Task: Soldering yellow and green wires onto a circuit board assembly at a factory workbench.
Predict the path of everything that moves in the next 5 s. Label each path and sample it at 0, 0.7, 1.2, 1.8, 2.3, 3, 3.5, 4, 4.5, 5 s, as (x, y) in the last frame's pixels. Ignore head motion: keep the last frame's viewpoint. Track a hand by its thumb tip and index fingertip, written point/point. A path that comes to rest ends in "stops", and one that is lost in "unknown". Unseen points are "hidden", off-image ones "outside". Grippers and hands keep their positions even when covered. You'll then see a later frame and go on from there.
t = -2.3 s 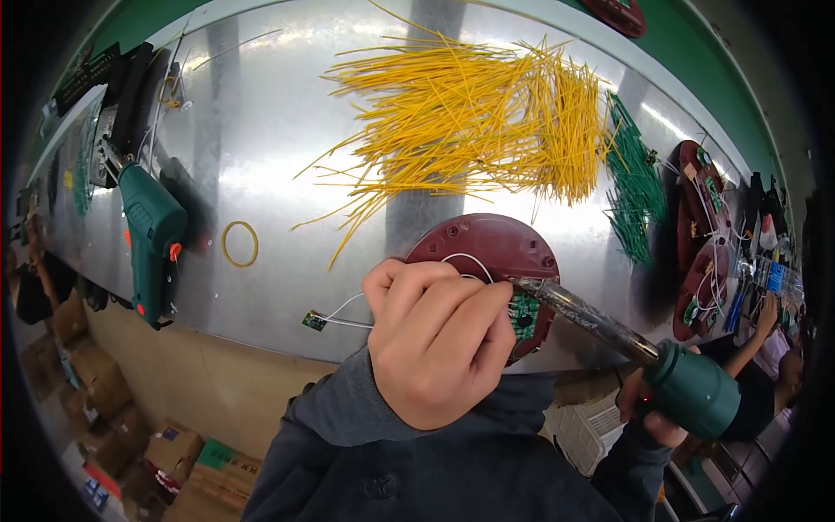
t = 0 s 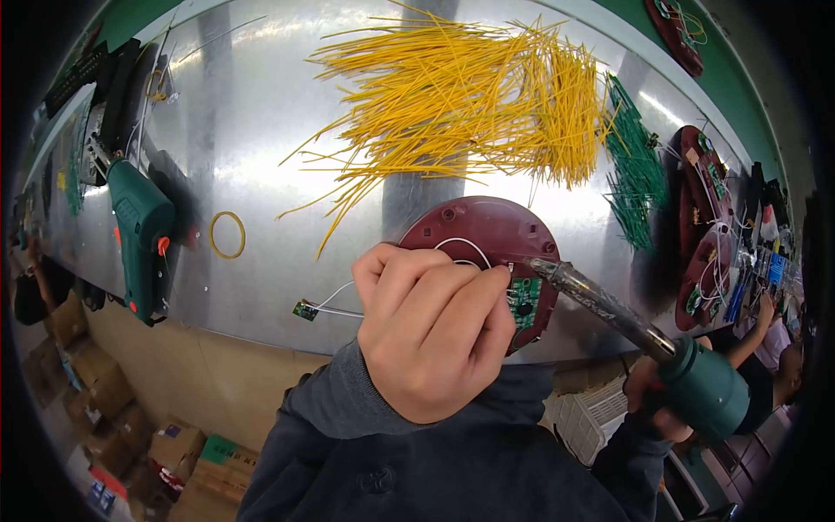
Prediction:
left hand: (477, 289)/(496, 272) (475, 288)/(498, 272) (482, 294)/(498, 276) (482, 292)/(497, 273) (475, 290)/(497, 278) (483, 295)/(493, 289) (487, 292)/(490, 297) stops
right hand: (653, 393)/(646, 384) (630, 419)/(645, 370) (636, 419)/(645, 376) (633, 416)/(651, 359) (661, 405)/(653, 373) (655, 423)/(655, 366) (658, 426)/(651, 363) (649, 429)/(662, 355) (653, 414)/(647, 380) (662, 416)/(645, 381)

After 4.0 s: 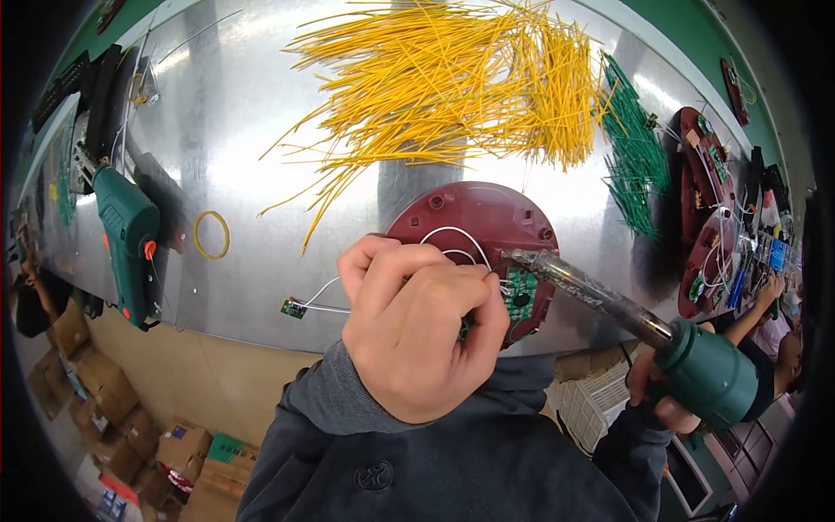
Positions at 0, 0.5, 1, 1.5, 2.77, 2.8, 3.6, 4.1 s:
green soldering gun: (684, 350) (684, 352) (682, 353) (695, 359) (715, 300) (715, 299) (710, 301) (708, 298)
left hand: (479, 278)/(482, 291) (478, 284)/(486, 292) (468, 277)/(482, 288) (471, 275)/(485, 286) (466, 279)/(475, 281) (467, 279)/(474, 281) (459, 263)/(459, 268) (467, 271)/(470, 272)
right hand: (652, 423)/(666, 345) (657, 408)/(650, 371) (666, 409)/(648, 371) (653, 410)/(652, 382) (682, 355)/(670, 307) (681, 355)/(669, 307) (676, 355)/(663, 306) (676, 354)/(662, 305)

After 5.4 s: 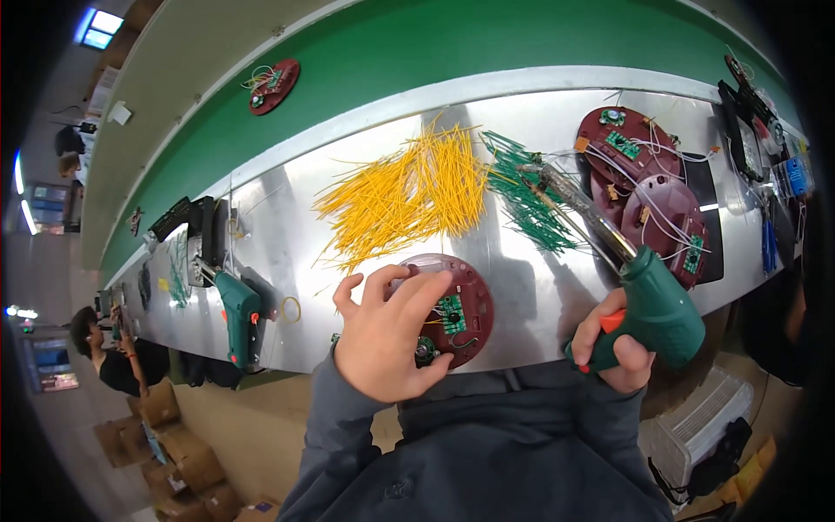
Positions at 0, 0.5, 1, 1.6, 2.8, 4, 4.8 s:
green soldering gun: (646, 277) (649, 272) (650, 262) (652, 258) (624, 356) (596, 387) (605, 374)
round maroon base with circuit board and wires: (437, 311) (411, 317) (401, 304) stops
left hand: (439, 354)/(440, 277) (429, 313)/(361, 263) (386, 295)/(337, 272) (401, 360)/(416, 348) (423, 334)/(414, 329) stops
right hand: (621, 343)/(604, 299) (626, 337)/(607, 296) (630, 324)/(610, 288) (633, 320)/(615, 284) (600, 402)/(597, 356) (553, 438)/(588, 392) (568, 437)/(568, 388)

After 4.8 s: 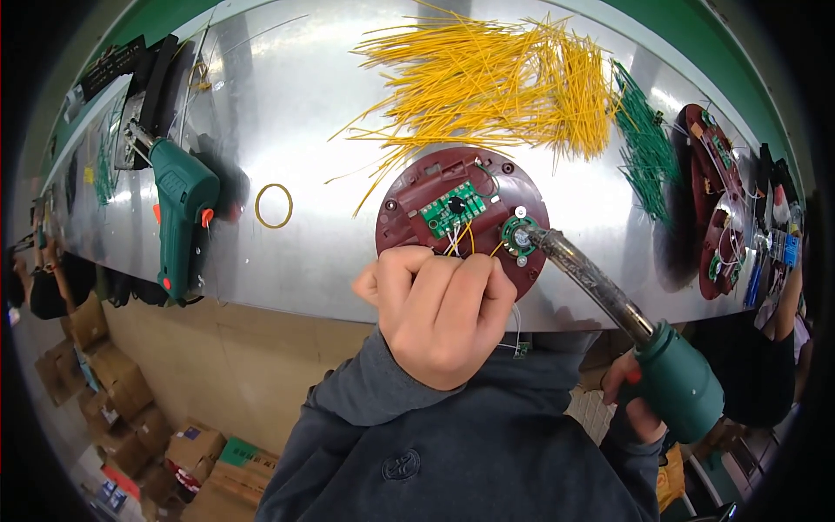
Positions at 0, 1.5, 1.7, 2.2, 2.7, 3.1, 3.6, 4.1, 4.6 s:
green soldering gun: (663, 354) (662, 296) (668, 325) (638, 341) (641, 339) (643, 343) (644, 341) (645, 345) (637, 348)
round maroon base with circuit board and wires: (462, 230) (445, 232) (447, 232) stops
left hand: (475, 268)/(487, 263) (473, 310)/(487, 304) (479, 293)/(491, 288) (480, 287)/(484, 287) (486, 284)/(487, 290) (478, 286)/(481, 288) (479, 286)/(482, 288) (480, 287)/(483, 289) (487, 281)/(487, 291)
right hand: (622, 413)/(616, 359) (645, 359)/(625, 284) (637, 366)/(638, 316) (622, 346)/(636, 335) (625, 346)/(637, 336) (622, 349)/(637, 336) (627, 348)/(637, 333) (630, 358)/(638, 344) (624, 354)/(638, 342)

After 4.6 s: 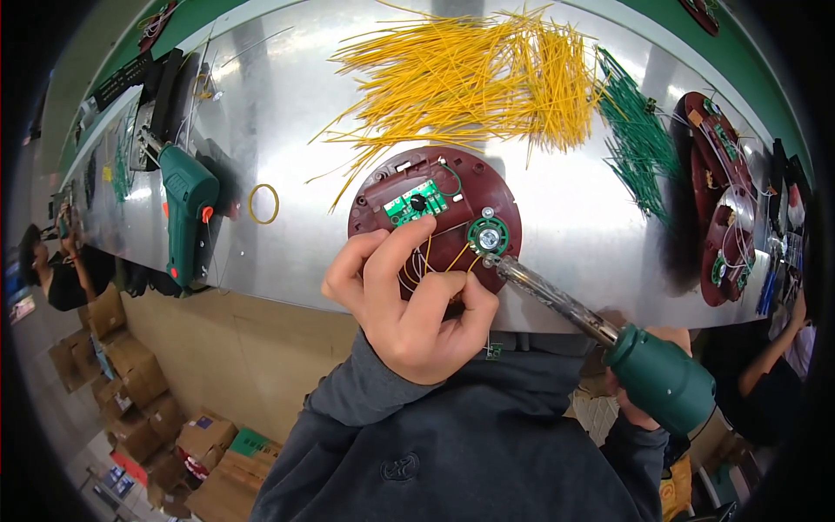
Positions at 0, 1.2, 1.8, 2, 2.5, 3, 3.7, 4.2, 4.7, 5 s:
green soldering gun: (631, 355) (699, 289) (698, 273) (701, 274) (707, 265) (707, 266) (711, 262) (715, 262) (698, 322) (662, 326)
round maroon base with circuit board and wires: (434, 230) (429, 257) (452, 243) (447, 243) (450, 243) (454, 246) (470, 248) (480, 235) (478, 229) (476, 229)
left hand: (465, 277)/(460, 287) (414, 308)/(418, 295) (445, 269)/(453, 202) (325, 273)/(315, 243) (390, 228)/(388, 210) (414, 243)/(414, 233) (414, 244)/(419, 236) (388, 255)/(382, 245) (464, 232)/(462, 221) (463, 230)/(463, 219)
right hand: (617, 361)/(633, 349) (678, 359)/(657, 298) (675, 336)/(655, 290) (677, 335)/(657, 287) (686, 326)/(667, 282) (688, 324)/(667, 281) (692, 322)/(670, 279) (692, 323)/(670, 280) (672, 389)/(658, 309) (621, 380)/(636, 331)

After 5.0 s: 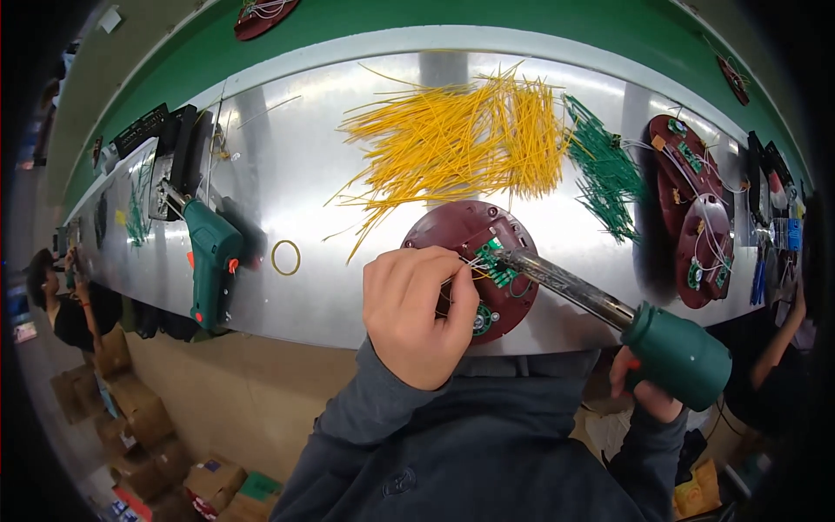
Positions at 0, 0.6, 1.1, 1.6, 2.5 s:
green soldering gun: (648, 334) (639, 335) (640, 337) (674, 318) (682, 275)
right hand: (616, 388)/(624, 342) (610, 383)/(619, 355) (617, 365)/(627, 352) (630, 374)/(643, 338) (672, 335)/(647, 305)

